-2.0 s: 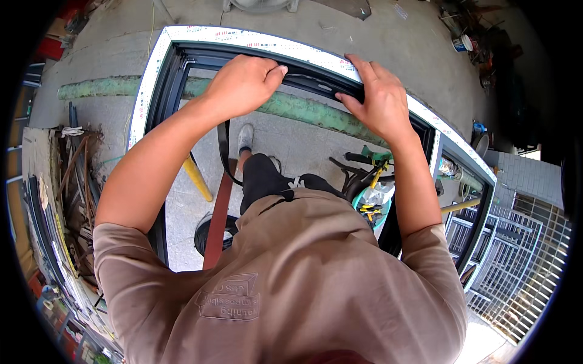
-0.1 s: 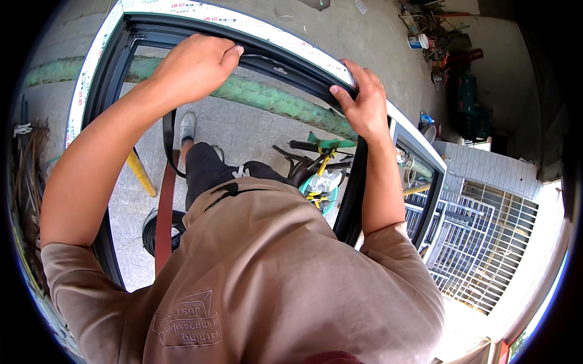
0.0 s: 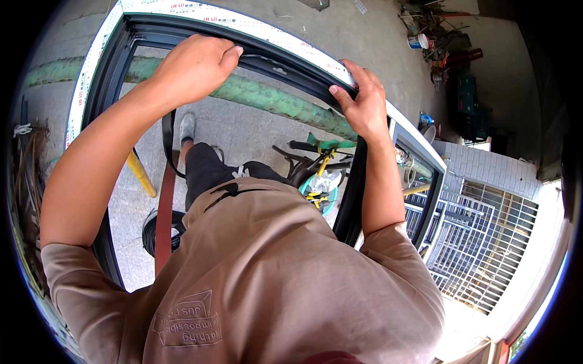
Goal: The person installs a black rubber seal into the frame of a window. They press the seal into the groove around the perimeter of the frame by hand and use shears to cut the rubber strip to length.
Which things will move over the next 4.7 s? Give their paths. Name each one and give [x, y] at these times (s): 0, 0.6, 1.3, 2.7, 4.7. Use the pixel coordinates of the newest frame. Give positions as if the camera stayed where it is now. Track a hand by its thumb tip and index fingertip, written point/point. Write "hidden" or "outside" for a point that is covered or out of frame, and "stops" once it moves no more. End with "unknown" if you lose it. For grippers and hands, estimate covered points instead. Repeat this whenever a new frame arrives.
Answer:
right hand: [332, 89]/[343, 63] [312, 80]/[334, 63] [286, 74]/[313, 40] [262, 61]/[291, 31] [302, 74]/[325, 53]

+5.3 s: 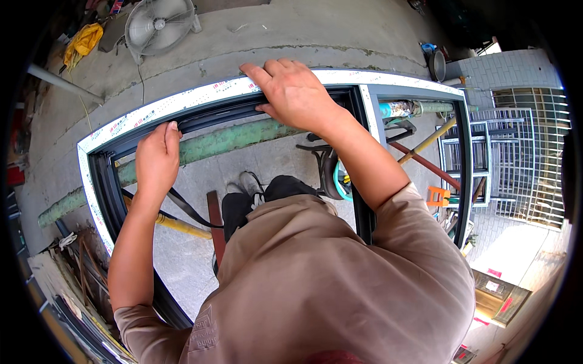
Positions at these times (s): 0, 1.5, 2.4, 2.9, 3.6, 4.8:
black rubber seal strip: [178, 198] [189, 178] [122, 173] [133, 168] [137, 164] [131, 154]
left hand: [174, 122]/[175, 134] [209, 211]/[194, 210] [129, 199]/[128, 205] [143, 194]/[140, 196] [147, 185]/[151, 192] [133, 169]/[138, 176]
right hand: [269, 101]/[248, 65] [202, 117]/[178, 84] [197, 117]/[175, 83] [194, 120]/[177, 83] [176, 126]/[174, 90] [161, 127]/[147, 98]

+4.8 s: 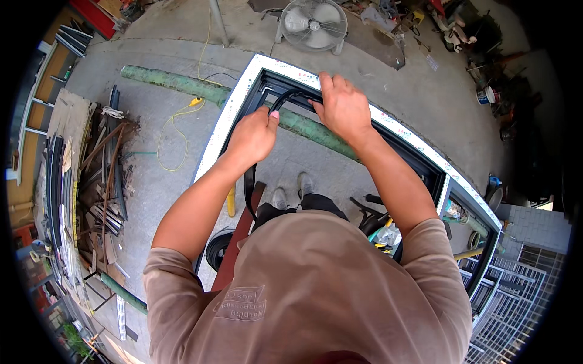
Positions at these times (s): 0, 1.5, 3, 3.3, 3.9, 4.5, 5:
black rubber seal strip: [280, 101] [268, 156] [266, 155] [264, 150] [261, 153] [261, 150] [260, 144]
left hand: [276, 112]/[267, 120] [286, 89]/[284, 104] [285, 84]/[287, 100] [283, 82]/[285, 98] [281, 83]/[283, 99] [279, 85]/[281, 99] [274, 91]/[277, 104]
right hand: [314, 105]/[324, 79] [296, 89]/[316, 76] [350, 119]/[353, 85] [352, 119]/[358, 88] [371, 133]/[379, 102] [321, 108]/[328, 83] [252, 154]/[254, 167]

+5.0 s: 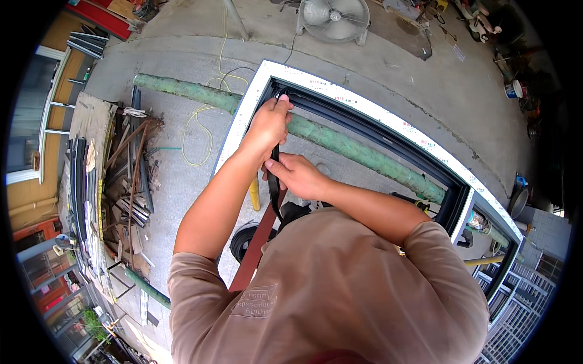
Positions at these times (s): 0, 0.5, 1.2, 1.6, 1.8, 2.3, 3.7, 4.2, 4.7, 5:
black rubber seal strip: [275, 153] [270, 120] [272, 107] [273, 107] [274, 106] [263, 110] [255, 142] [261, 159] [264, 164] [259, 156]
left hand: [286, 97]/[292, 109] [272, 135]/[265, 131] [272, 120]/[268, 117] [274, 120]/[269, 116] [274, 118]/[272, 122] [262, 118]/[266, 132] [252, 98]/[253, 105] [252, 103]/[252, 105] [252, 106]/[251, 109] [247, 103]/[248, 109]
right hand: [267, 163]/[270, 175] [269, 162]/[270, 172] [292, 97]/[301, 71] [293, 94]/[305, 76] [292, 94]/[304, 78] [288, 84]/[290, 72] [393, 259]/[398, 261] outside outside outside

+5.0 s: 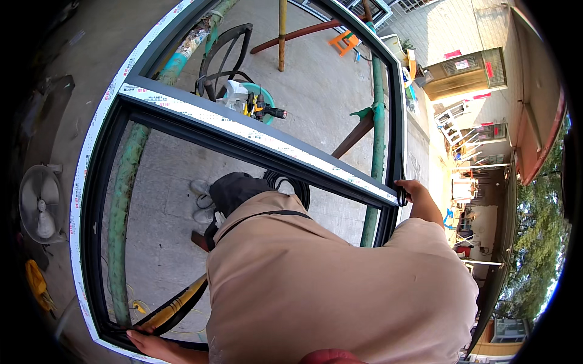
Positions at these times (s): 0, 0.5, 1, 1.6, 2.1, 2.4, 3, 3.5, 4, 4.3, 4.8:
black rubber seal strip: [164, 308] [162, 308] [151, 322] [118, 318] [116, 326] stops
black-handled shears: [402, 195] [398, 193] [411, 125] [76, 94] [51, 226] [62, 227] [66, 230] [67, 229] [61, 226] [70, 227] [65, 225]
left hand: [127, 330]/[132, 324] [127, 330]/[137, 327] [136, 329]/[140, 323] [129, 323]/[126, 319] [116, 323]/[129, 321] stops
right hand: [395, 183]/[401, 189] [397, 180]/[397, 186] [409, 122]/[405, 130] [92, 93]/[95, 85] [60, 223]/[48, 206] [70, 219]/[53, 208] [74, 223]/[57, 213] [75, 222]/[58, 213] [71, 220]/[53, 209] [80, 222]/[62, 213] [78, 223]/[62, 214]

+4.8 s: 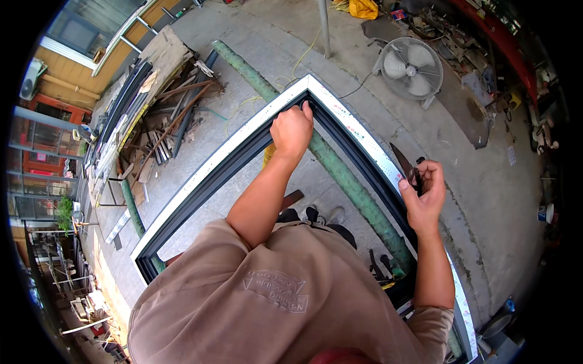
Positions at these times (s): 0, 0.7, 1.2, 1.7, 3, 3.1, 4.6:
black rubber seal strip: [302, 105] [299, 113] [301, 116] [303, 124] stops
black-handled shears: [411, 173] [421, 171] [346, 205] [315, 179] [302, 177] [302, 177] [343, 180]
left hand: [307, 103]/[299, 119] [305, 112]/[295, 128] [302, 125]/[299, 121] [301, 136]/[298, 123] stops
right hand: [401, 181]/[417, 169] [414, 184]/[417, 175] [346, 225]/[344, 216] [306, 182]/[313, 203] [288, 180]/[300, 198] [287, 180]/[300, 198] [333, 183]/[344, 209]

